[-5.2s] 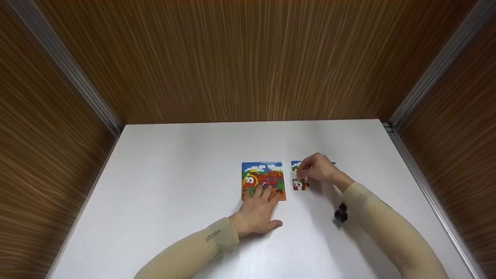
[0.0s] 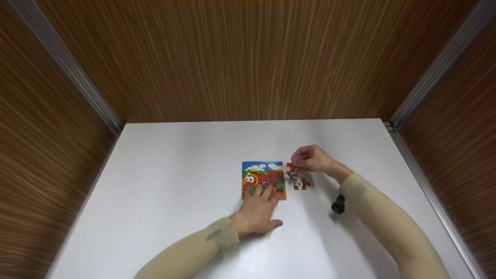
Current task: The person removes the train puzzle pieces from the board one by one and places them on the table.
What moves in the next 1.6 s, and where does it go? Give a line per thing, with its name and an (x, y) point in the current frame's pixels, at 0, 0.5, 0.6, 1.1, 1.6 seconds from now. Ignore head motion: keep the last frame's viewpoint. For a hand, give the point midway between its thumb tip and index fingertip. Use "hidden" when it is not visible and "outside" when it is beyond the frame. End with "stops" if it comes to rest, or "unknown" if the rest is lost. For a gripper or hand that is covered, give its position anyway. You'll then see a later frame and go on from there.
red puzzle piece with purple wheel: (292, 171) (302, 175) (305, 177) (318, 181) (321, 184)
right hand: (296, 160) (309, 164) (312, 165) (322, 171) (323, 175)

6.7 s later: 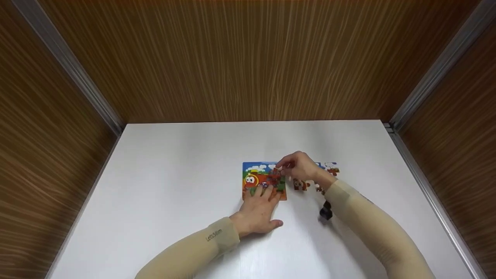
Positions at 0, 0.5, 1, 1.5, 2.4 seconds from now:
red and green edge puzzle piece: (277, 176) (288, 174) (298, 172) (305, 174) (328, 178)
right hand: (283, 169) (293, 166) (303, 165) (312, 168) (334, 170)

